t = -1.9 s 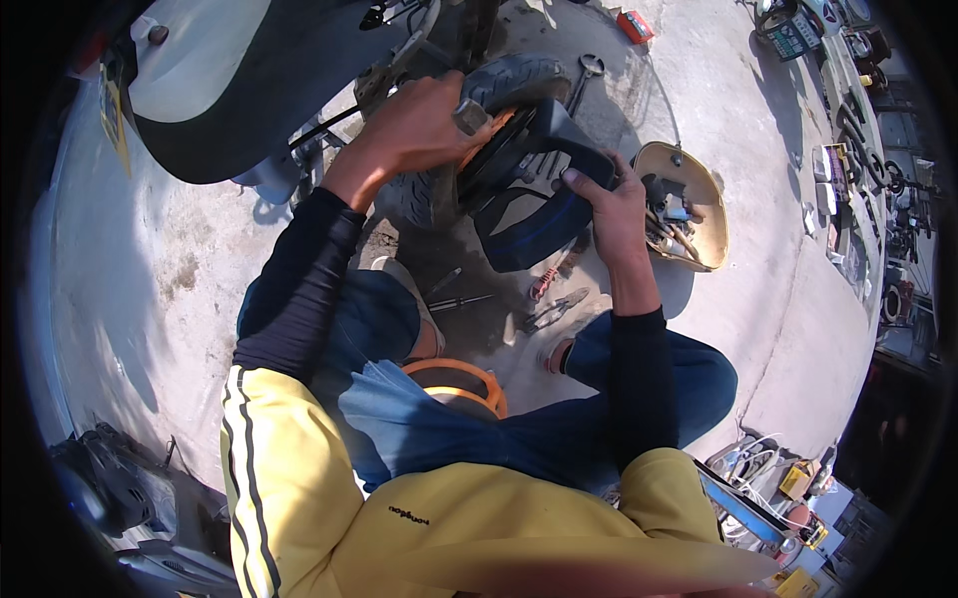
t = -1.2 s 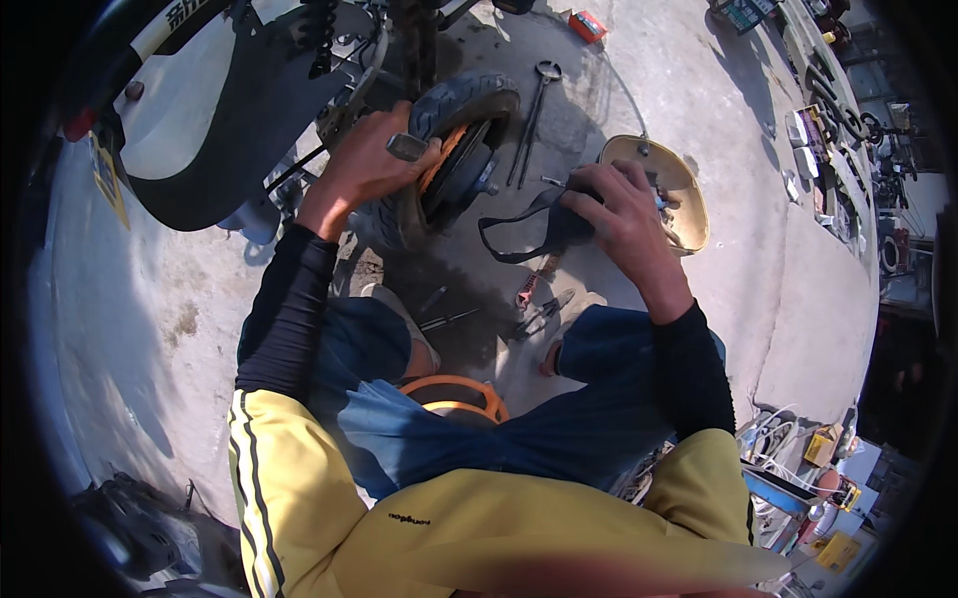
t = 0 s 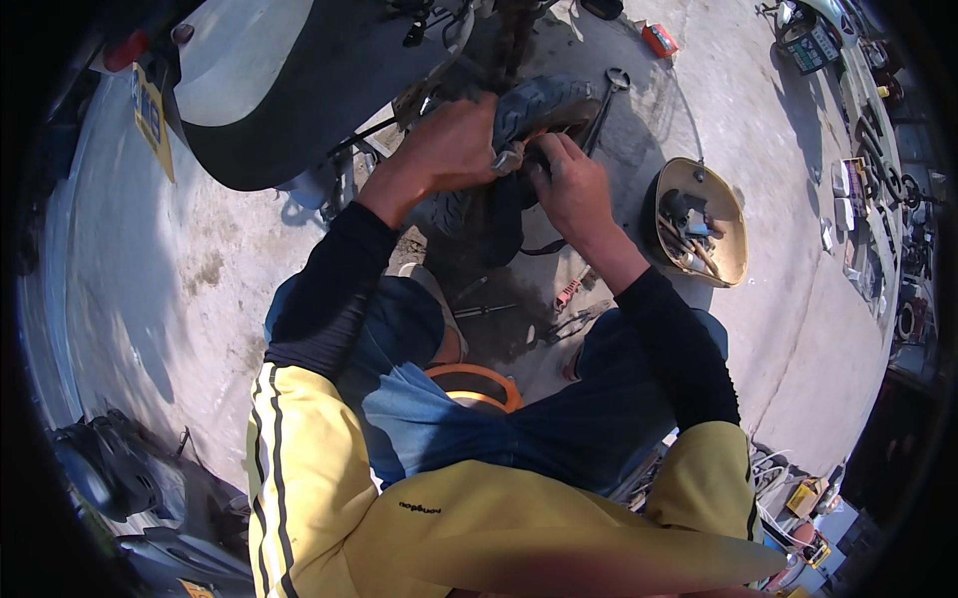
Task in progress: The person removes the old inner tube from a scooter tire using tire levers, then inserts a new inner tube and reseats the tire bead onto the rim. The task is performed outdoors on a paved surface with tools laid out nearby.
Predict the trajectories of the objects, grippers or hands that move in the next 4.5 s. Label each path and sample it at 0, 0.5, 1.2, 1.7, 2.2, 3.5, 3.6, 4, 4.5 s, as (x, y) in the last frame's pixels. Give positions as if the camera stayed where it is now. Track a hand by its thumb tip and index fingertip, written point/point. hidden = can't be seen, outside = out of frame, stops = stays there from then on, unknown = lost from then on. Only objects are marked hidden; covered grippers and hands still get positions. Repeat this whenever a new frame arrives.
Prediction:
black rubber inner tube: (512, 209) (506, 203) (515, 202) (518, 194) (519, 184) (515, 197) (517, 200) (515, 196) (515, 188)
curved metal tire lever: (507, 158) (479, 187) (461, 205) (457, 221) (457, 231) (462, 248) (466, 247) (466, 245) (454, 252)
scooter wheel with black tire: (512, 138) (518, 136) (531, 127) stops
left hand: (507, 149)/(496, 108) (499, 155)/(491, 109) (507, 157)/(494, 115) (504, 163)/(485, 113) (489, 165)/(486, 111) (491, 171)/(483, 112) (492, 171)/(484, 112) (492, 170)/(483, 109) (486, 174)/(480, 113)
right hand: (531, 165)/(534, 142) (528, 197)/(519, 161) (526, 193)/(529, 171) (530, 182)/(534, 173) (515, 183)/(522, 174) (512, 211)/(520, 184) (515, 211)/(525, 184) (517, 196)/(525, 177) (502, 192)/(516, 177)

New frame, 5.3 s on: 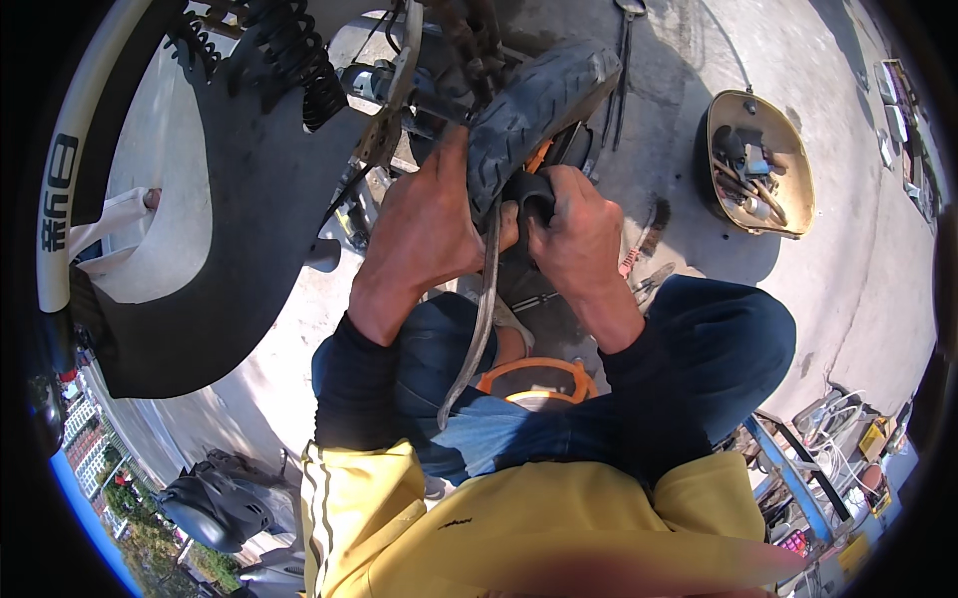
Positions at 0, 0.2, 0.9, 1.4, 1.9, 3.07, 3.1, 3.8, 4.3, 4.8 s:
black rubber inner tube: (530, 196) (528, 189) (541, 189) (530, 184) (539, 193) (610, 203) (610, 203) (610, 203) (610, 203) (663, 177)
curved metal tire lever: (485, 314) (489, 316) (521, 306) (527, 293) (520, 283) (553, 185) (555, 187) (613, 210) (558, 282) (558, 282)
left hand: (495, 208)/(463, 125) (496, 210)/(462, 129) (519, 209)/(465, 126) (517, 199)/(468, 122) (515, 195)/(471, 119) (516, 200)/(469, 136) (521, 201)/(474, 138) (523, 196)/(472, 124) (513, 172)/(467, 125) (505, 199)/(458, 136)
right hand: (535, 203)/(545, 182) (560, 193)/(547, 165) (562, 195)/(554, 184) (561, 189)/(552, 184) (562, 181)/(553, 166) (570, 205)/(580, 164) (570, 210)/(580, 170) (628, 254)/(625, 263) (577, 211)/(612, 181) (674, 125)/(683, 120)

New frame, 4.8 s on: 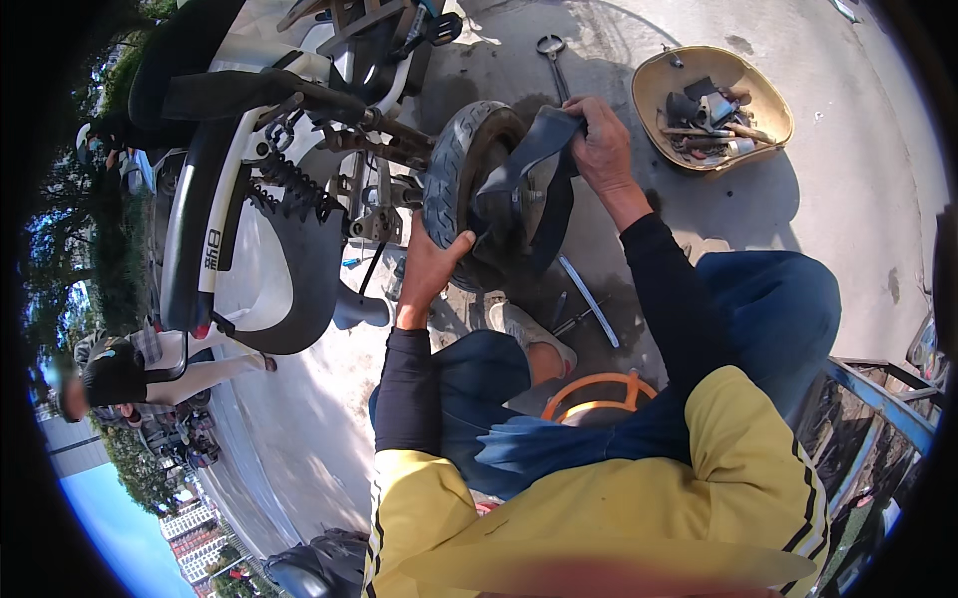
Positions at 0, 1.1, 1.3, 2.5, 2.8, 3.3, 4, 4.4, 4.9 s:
black rubber inner tube: (542, 164) (533, 194) (536, 200) (531, 195) (539, 201) stops
left hand: (468, 234)/(432, 207) (473, 265)/(485, 247) (475, 264)/(483, 251) (468, 281)/(486, 249) (471, 277)/(481, 257) (480, 280)/(488, 261) (490, 267)/(493, 246) (482, 242)/(480, 244) (487, 284)/(471, 269)
right hand: (569, 122)/(569, 114) (483, 279)/(469, 276) (479, 266)/(467, 264) (476, 264)/(466, 267) (480, 258)/(469, 265) (485, 259)/(473, 263) (482, 262)/(465, 263) (484, 259)/(469, 262) (473, 273)/(461, 269)

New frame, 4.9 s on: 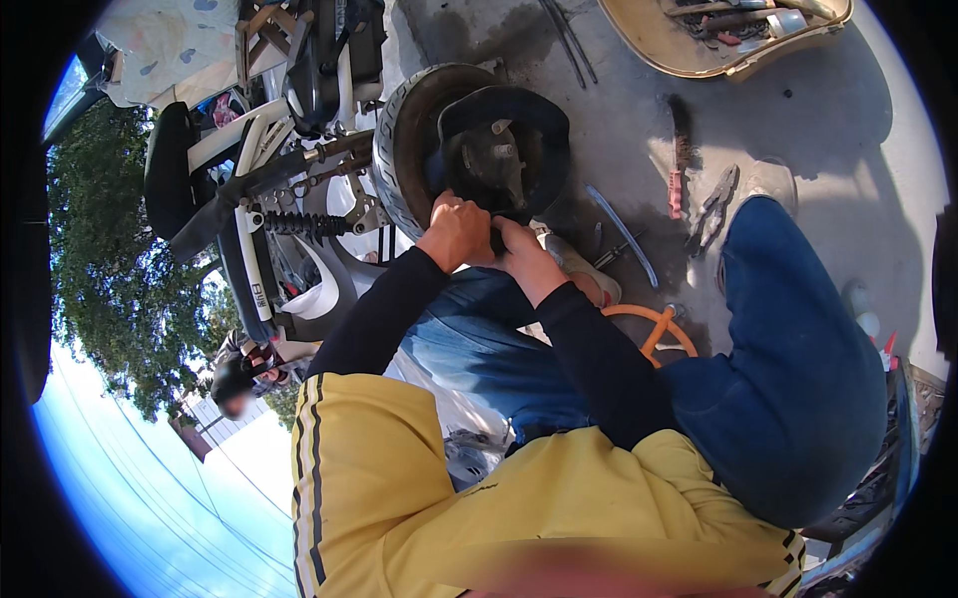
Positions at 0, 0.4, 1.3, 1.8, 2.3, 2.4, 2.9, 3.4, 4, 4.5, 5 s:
left hand: (481, 251)/(468, 237) (477, 237)/(481, 210) (487, 219)/(484, 215) (488, 223)/(485, 222) (483, 209)/(480, 211) (482, 211)/(477, 214) (484, 237)/(475, 228) (484, 252)/(481, 235) (495, 229)/(495, 216) (493, 224)/(489, 222) (505, 233)/(504, 229)
right hand: (488, 229)/(482, 224) (487, 219)/(477, 216) (537, 225)/(533, 221) (504, 218)/(498, 214) (497, 213)/(493, 213) (496, 213)/(493, 213) (499, 213)/(496, 215) (501, 215)/(501, 217) (545, 202)/(546, 201) (551, 191)/(560, 188) (561, 216)/(554, 218)

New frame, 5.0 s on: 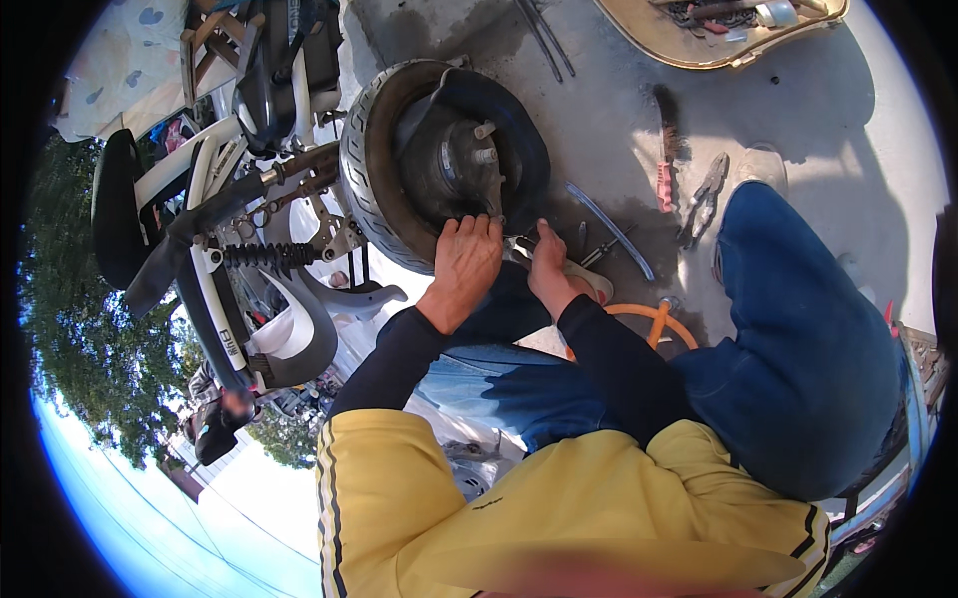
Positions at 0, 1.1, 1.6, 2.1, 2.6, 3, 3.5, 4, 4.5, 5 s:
black rubber inner tube: (524, 147) (517, 148) (518, 142) (513, 146) (512, 138) (519, 162) (513, 152) (509, 144) (503, 144) (508, 163)
left hand: (491, 242)/(489, 238) (482, 268)/(483, 246) (482, 274)/(485, 247) (476, 269)/(478, 244) (473, 245)/(472, 235) (480, 237)/(479, 233) (483, 232)/(480, 235) (493, 244)/(481, 238) (497, 237)/(490, 211) (479, 234)/(472, 228)
right hand: (543, 217)/(535, 219) (477, 204)/(482, 209) (471, 206)/(473, 217) (468, 202)/(473, 221) (501, 170)/(497, 197) (500, 236)/(502, 245) (477, 223)/(478, 222) (482, 216)/(485, 222) (516, 217)/(511, 215) (511, 217)/(508, 218)

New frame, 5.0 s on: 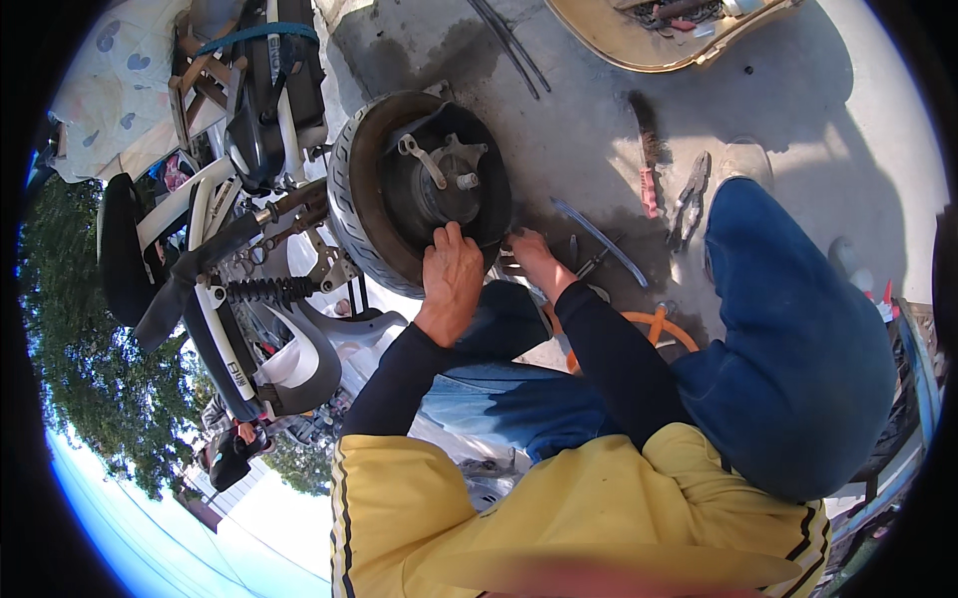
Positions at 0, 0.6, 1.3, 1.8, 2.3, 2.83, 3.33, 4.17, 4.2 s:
black rubber inner tube: (494, 182) (493, 178) (486, 180) (495, 188) (494, 195) (492, 193) (494, 202) (490, 234) (488, 242)
left hand: (469, 255)/(462, 249) (475, 249)/(471, 253) (485, 276)/(478, 265) (486, 249)/(481, 245) (482, 249)/(479, 250) (477, 242)/(473, 247) (485, 265)/(479, 260) (475, 270)/(466, 262) (476, 271)/(466, 260)
right hand: (502, 235)/(499, 236) (479, 237)/(478, 235) (478, 231)/(481, 235) (502, 237)/(495, 247) (478, 234)/(479, 227) (474, 240)/(476, 241) (476, 235)/(471, 241) (474, 234)/(488, 214) (474, 236)/(489, 216)

